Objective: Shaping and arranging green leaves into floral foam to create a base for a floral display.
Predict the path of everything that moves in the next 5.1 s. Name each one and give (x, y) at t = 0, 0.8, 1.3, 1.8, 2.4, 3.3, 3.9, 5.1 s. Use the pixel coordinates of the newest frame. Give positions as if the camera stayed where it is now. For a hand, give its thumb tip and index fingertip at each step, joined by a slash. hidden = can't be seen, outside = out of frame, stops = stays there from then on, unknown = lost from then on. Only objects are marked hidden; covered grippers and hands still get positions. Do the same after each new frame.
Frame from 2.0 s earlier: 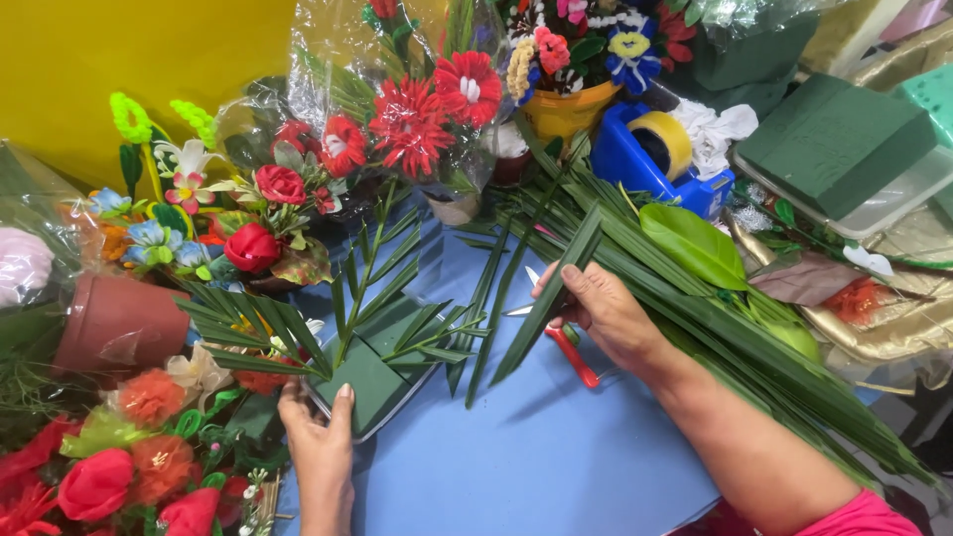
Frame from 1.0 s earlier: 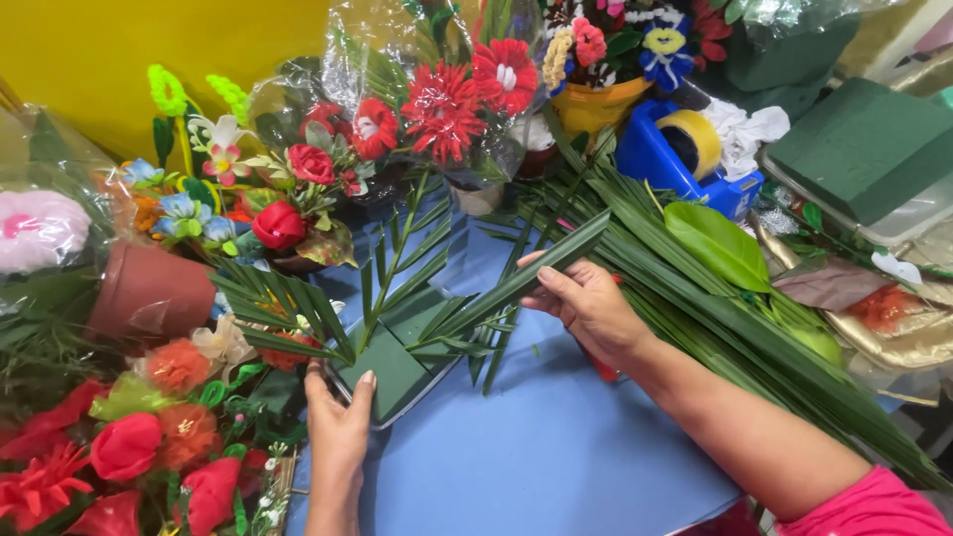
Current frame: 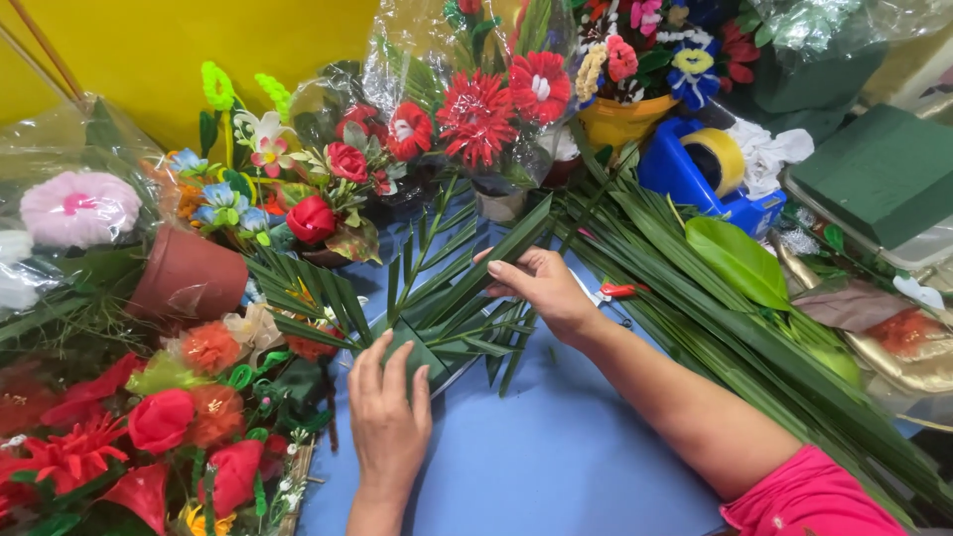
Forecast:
long trimmed green leaf: (485, 268) (391, 289) (375, 233) (358, 259) (347, 284) (341, 299) (348, 295) (356, 287)
green floral foam in tray with palm fronds: (418, 350) (423, 360) (417, 359) (422, 368) (424, 387) stops
left hand: (422, 367)/(408, 344) (394, 367)/(398, 352) (370, 373)/(341, 369) (387, 376)/(358, 374) (393, 384)/(370, 377) (393, 384)/(381, 351) (395, 385)/(381, 390) (393, 382)/(380, 350)
right hand: (491, 266)/(477, 260) (397, 326)/(399, 327) (387, 285)/(393, 287) (379, 304)/(401, 304) (374, 328)/(385, 323) (373, 341)/(382, 334) stops

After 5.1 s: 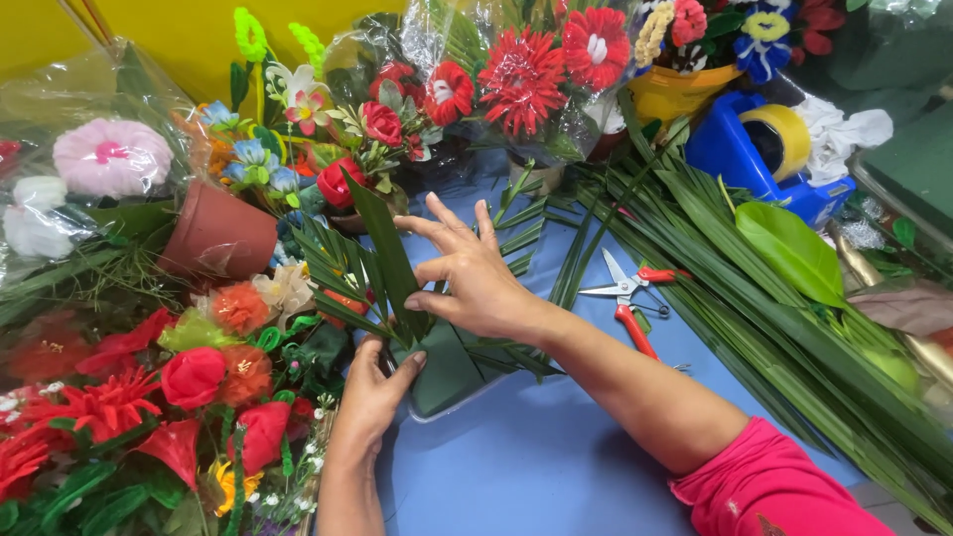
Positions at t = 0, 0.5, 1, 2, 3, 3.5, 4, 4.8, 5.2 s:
long trimmed green leaf: (389, 253) (391, 254) (406, 250) (405, 256) (407, 248) (407, 255) (407, 255) stops
right hand: (408, 307)/(421, 304) (400, 297)/(423, 283) (413, 289)/(427, 289) (414, 290)/(427, 291) (412, 284)/(425, 286) (413, 288)/(429, 290) (409, 284)/(430, 276) (418, 287)/(410, 284) (413, 293)/(420, 286)

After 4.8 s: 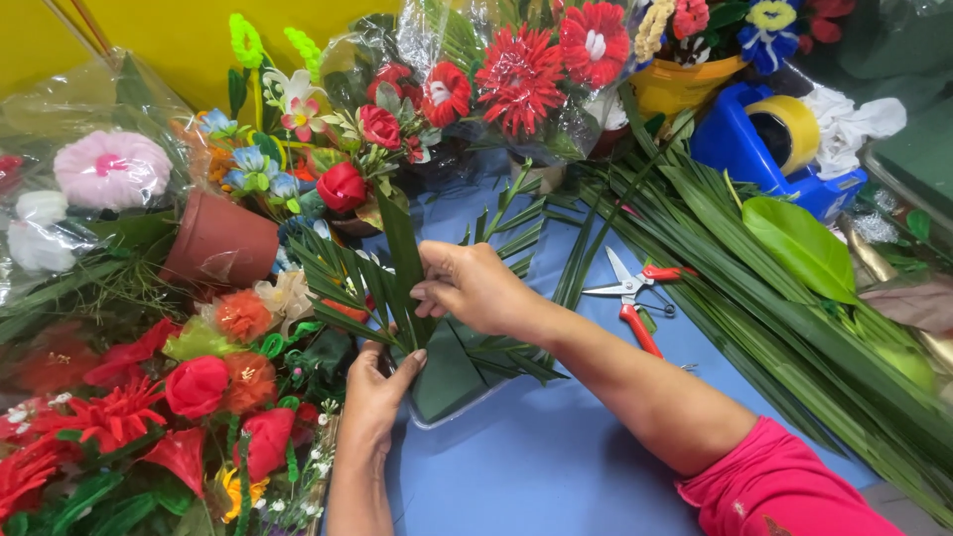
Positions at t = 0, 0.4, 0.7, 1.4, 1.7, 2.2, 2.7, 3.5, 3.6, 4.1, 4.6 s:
long trimmed green leaf: (405, 265) (400, 262) (400, 266) (404, 263) (404, 261) (401, 265) (400, 265) (398, 266) (397, 269) (407, 265) (423, 255)
right hand: (419, 290)/(411, 287) (413, 297)/(421, 290) (415, 306)/(409, 300) (417, 300)/(402, 289) (416, 302)/(402, 290) (418, 306)/(403, 295) (415, 308)/(404, 298) (408, 305)/(429, 296) (412, 294)/(419, 282) (412, 296)/(425, 288) (422, 287)/(426, 287)

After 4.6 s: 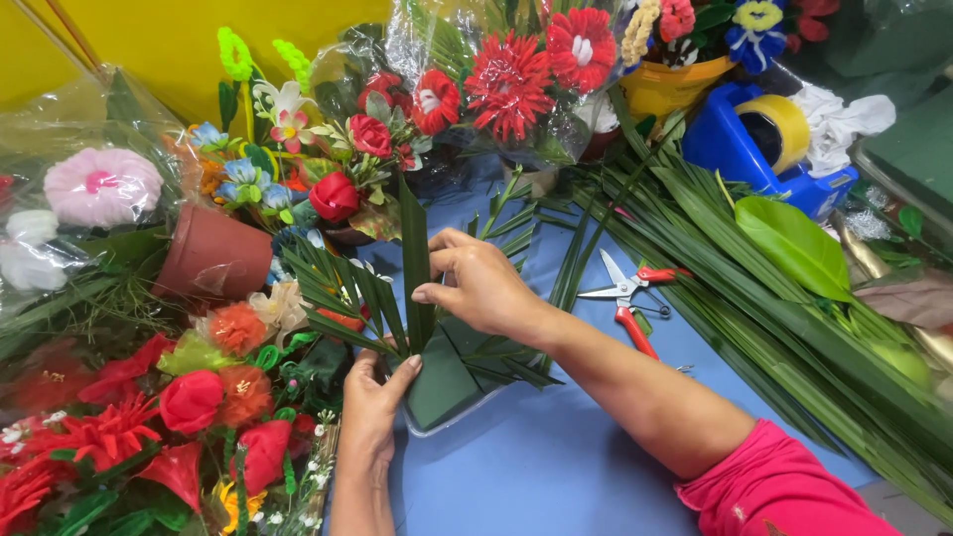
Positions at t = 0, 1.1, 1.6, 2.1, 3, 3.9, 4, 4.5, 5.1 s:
long trimmed green leaf: (415, 262) (413, 259) (406, 262) (409, 264) (386, 266) (376, 286) (381, 281) (408, 260) (407, 260)
right hand: (415, 295)/(420, 294) (411, 298)/(428, 303) (408, 297)/(437, 301) (408, 294)/(435, 299) (426, 266)/(417, 264) (402, 332)/(402, 334) (402, 326)/(400, 326) (410, 308)/(408, 308) (410, 310)/(409, 309)

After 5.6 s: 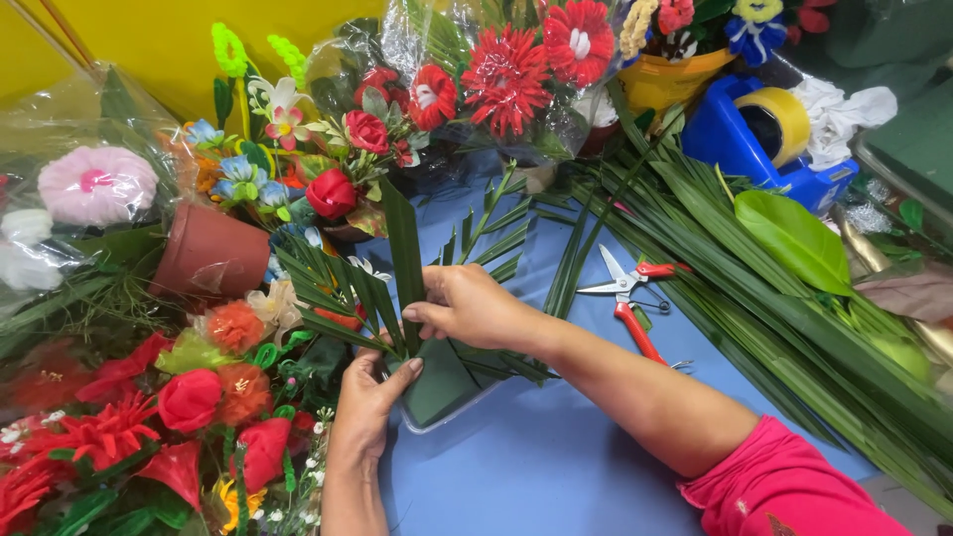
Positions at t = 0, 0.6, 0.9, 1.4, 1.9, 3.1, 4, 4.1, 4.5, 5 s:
left hand: (420, 362)/(409, 331) (420, 360)/(410, 328) (416, 356)/(410, 331) (416, 356)/(411, 330) (413, 357)/(402, 334) (393, 355)/(386, 365) (404, 354)/(404, 350) (404, 353)/(403, 351) (403, 350)/(403, 348) (399, 347)/(399, 337)
right hand: (408, 314)/(407, 310) (410, 326)/(402, 319) (409, 327)/(406, 319) (413, 327)/(404, 317) (415, 338)/(400, 337) (419, 336)/(404, 334) (419, 335)/(410, 338) (418, 336)/(412, 340) (419, 335)/(415, 340) (421, 323)/(421, 329)

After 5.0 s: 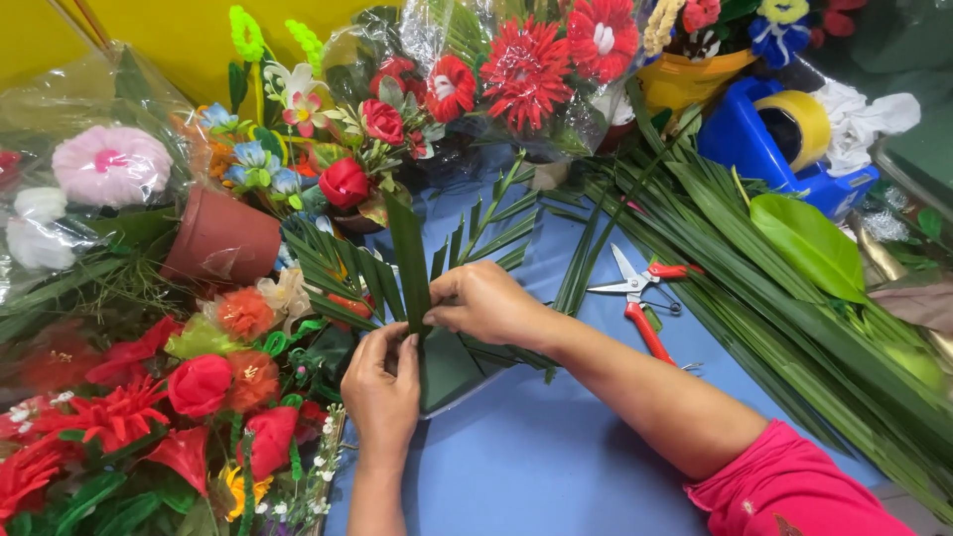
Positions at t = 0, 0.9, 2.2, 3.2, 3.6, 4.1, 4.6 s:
left hand: (408, 340)/(408, 330) (405, 341)/(406, 337) (369, 346)/(369, 339) (392, 337)/(357, 338) (388, 340)/(376, 339) (389, 337)/(389, 339) (379, 342)/(355, 336)
right hand: (431, 317)/(431, 323) (426, 321)/(440, 324) (422, 324)/(442, 326) (422, 328)/(440, 327) (417, 328)/(432, 331) (422, 326)/(427, 329) (415, 325)/(411, 326)

